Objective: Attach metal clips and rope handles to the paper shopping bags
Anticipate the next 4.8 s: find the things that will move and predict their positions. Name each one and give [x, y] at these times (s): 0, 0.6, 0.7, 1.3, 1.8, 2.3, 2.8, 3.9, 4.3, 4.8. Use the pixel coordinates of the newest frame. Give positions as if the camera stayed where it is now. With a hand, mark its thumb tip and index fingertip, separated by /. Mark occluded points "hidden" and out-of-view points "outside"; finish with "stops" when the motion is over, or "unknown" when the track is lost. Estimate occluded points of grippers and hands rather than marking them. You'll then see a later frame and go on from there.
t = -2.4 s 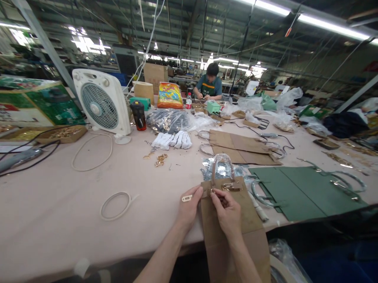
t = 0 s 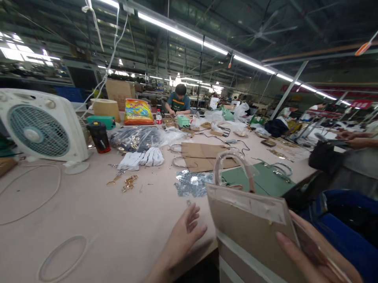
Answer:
brown bag panel with handles: [257, 248] [210, 253] [206, 251] [208, 253] [205, 250] [207, 250] [205, 247] [209, 232] [207, 243] [208, 242]
small silver metal plate: hidden hidden hidden hidden hidden hidden hidden hidden [213, 168] [206, 190]
left hand: [205, 224]/[200, 205] [175, 226]/[167, 211] [174, 223]/[165, 212] [184, 210]/[187, 205] [186, 210]/[191, 200] [188, 212]/[191, 202] [185, 209]/[189, 200] [191, 217]/[191, 202] [208, 206]/[202, 198] [205, 201]/[202, 200]
right hand: [277, 239]/[277, 208] [218, 209]/[214, 195] [214, 209]/[212, 198] [207, 210]/[205, 204] [190, 205]/[189, 208] [190, 208]/[192, 208] [192, 208]/[191, 208] [206, 176]/[207, 176] [214, 171]/[213, 170] [208, 192]/[207, 191]

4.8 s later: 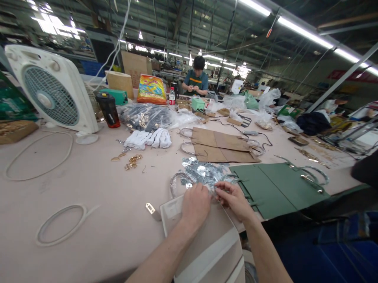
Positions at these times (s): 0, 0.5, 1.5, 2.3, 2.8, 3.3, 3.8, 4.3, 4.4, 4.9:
brown bag panel with handles: [207, 244] [207, 249] [208, 242] [208, 236] [208, 242] [206, 244] [206, 245] stops
small silver metal plate: [214, 188] [209, 192] [208, 191] [208, 193] [208, 193] [208, 193] [208, 193] hidden hidden hidden
small silver metal plate: hidden hidden hidden hidden hidden hidden [212, 167] [192, 199] stops
left hand: [210, 197]/[207, 196] [213, 199]/[204, 193] [209, 205]/[206, 194] [191, 212]/[190, 199] [190, 213]/[187, 199] [189, 214]/[189, 201] [195, 212]/[193, 197] [197, 210]/[194, 195] [196, 210]/[194, 195] [191, 205]/[193, 194]
right hand: [215, 189]/[214, 187] [211, 192]/[209, 191] [210, 188]/[208, 184] [203, 175]/[203, 173] [204, 176]/[204, 176] [203, 175]/[204, 174] [211, 168]/[212, 169] [194, 197]/[192, 200] stops

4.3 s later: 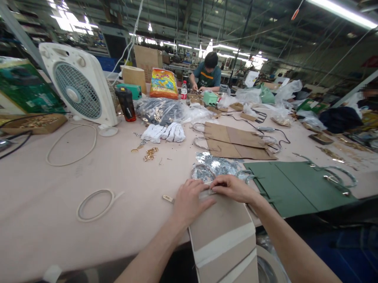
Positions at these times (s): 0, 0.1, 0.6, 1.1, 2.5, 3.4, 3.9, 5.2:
brown bag panel with handles: [223, 236] [224, 235] [224, 236] [223, 235] [223, 232] [223, 236] [223, 234] [223, 218]
left hand: [214, 201]/[212, 188] [214, 201]/[211, 187] [209, 196]/[210, 187] [205, 196]/[209, 187] [207, 190]/[209, 191] [207, 192]/[210, 188] stops
right hand: [213, 189]/[210, 192] [212, 189]/[209, 191] [212, 190]/[210, 190] [212, 191]/[210, 193] [214, 189]/[212, 191] [212, 191]/[211, 192] [213, 190]/[209, 191] [226, 167]/[226, 167]

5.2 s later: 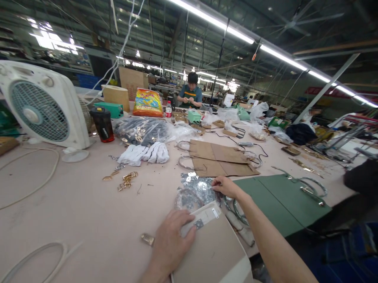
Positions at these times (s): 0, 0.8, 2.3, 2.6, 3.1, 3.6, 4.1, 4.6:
brown bag panel with handles: [213, 259] outside outside outside outside outside outside outside
small silver metal plate: [212, 186] [203, 223] [171, 241] [174, 238] hidden hidden hidden hidden
gray tape-wrapped hand tool: hidden hidden [232, 224] [232, 224] [235, 221] [241, 215] [243, 204] [233, 216]
left hand: [192, 226]/[195, 219] [180, 252]/[176, 235] [180, 249]/[178, 231] [180, 247]/[175, 226] [211, 239]/[219, 224] [222, 240]/[219, 220] stops
right hand: [213, 188]/[213, 188] [203, 226]/[201, 219] [176, 236]/[174, 239] [177, 237]/[174, 228] [242, 228]/[240, 220] [253, 223]/[249, 217] [239, 197]/[238, 196] [243, 199]/[239, 206]

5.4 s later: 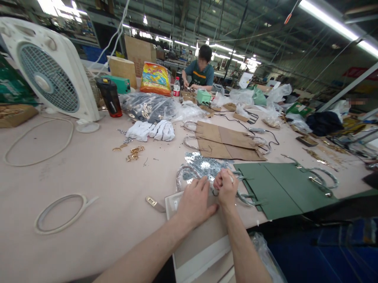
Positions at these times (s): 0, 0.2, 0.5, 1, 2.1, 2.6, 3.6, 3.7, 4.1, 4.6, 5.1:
gray tape-wrapped hand tool: [223, 186] [225, 187] [218, 178] [229, 183] [232, 198] [212, 201] [204, 196] [201, 193] [204, 192] [199, 186] [201, 193]
left hand: [217, 207]/[211, 185] [218, 208]/[211, 185] [218, 208]/[211, 187] [218, 208]/[211, 186] [190, 198]/[199, 192] [196, 197]/[199, 197] [193, 196]/[194, 198] [193, 196]/[195, 197] [197, 208]/[198, 190] [198, 203]/[196, 192] [199, 213]/[197, 192]
right hand: [223, 169]/[222, 182] [231, 166]/[229, 177] [215, 158]/[215, 169] [233, 168]/[228, 179] [254, 182]/[246, 193] [228, 186]/[220, 197] [213, 182]/[207, 193] [205, 177]/[201, 191] [216, 171]/[211, 184] [195, 168]/[196, 182] [207, 175]/[205, 188]

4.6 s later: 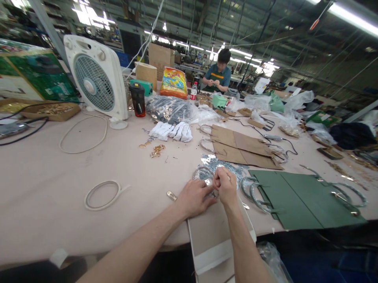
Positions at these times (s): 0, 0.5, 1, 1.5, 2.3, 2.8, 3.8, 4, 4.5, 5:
gray tape-wrapped hand tool: [220, 186] [223, 192] [222, 191] [231, 199] [216, 199] [214, 190] [214, 197] [225, 196] [246, 201] [208, 210]
left hand: [217, 201]/[215, 191] [218, 211]/[215, 191] [218, 211]/[216, 192] [219, 214]/[216, 189] [216, 209]/[211, 196] [217, 212]/[212, 196] [217, 212]/[211, 197] [218, 214]/[213, 194] [209, 196]/[212, 183] [193, 203]/[200, 199]
right hand: [218, 168]/[217, 181] [230, 175]/[227, 187] [226, 175]/[226, 189] [238, 184]/[235, 198] [216, 187]/[215, 199] [214, 174]/[215, 188] [219, 185]/[220, 200] [224, 186]/[223, 201] [267, 191]/[260, 201] [226, 197]/[216, 209]

